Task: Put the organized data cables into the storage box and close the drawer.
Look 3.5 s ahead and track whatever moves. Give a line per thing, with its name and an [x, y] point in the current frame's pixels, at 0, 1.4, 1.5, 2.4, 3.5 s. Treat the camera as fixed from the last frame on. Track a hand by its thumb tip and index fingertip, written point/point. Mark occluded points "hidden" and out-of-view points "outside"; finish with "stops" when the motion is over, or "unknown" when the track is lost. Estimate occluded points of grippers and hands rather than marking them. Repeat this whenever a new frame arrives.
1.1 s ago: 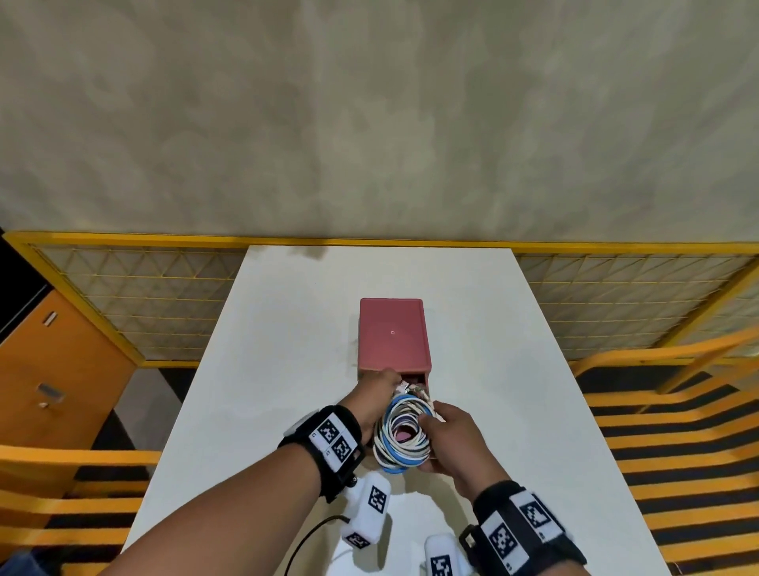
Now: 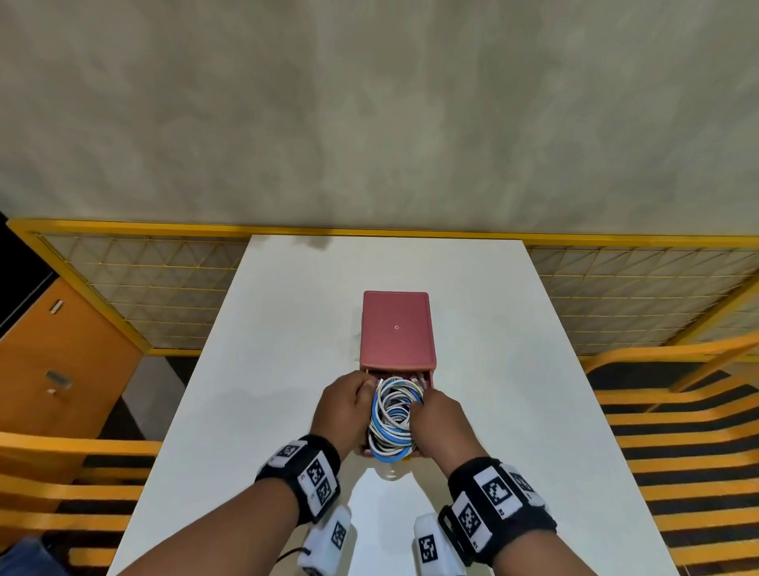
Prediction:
coiled blue and white data cables: [395, 418] [402, 411] [401, 411] [396, 394] [398, 389]
pink drawer with yellow handle: [395, 420] [400, 419] [400, 417] [395, 399] [400, 392]
left hand: [370, 382]/[379, 394] [397, 476]/[387, 395] [387, 458]/[384, 399] [374, 428]/[373, 375] [395, 424]/[372, 353]
right hand: [420, 405]/[415, 413] [390, 473]/[419, 387] [399, 484]/[421, 408] [407, 427]/[415, 385] [407, 420]/[433, 357]

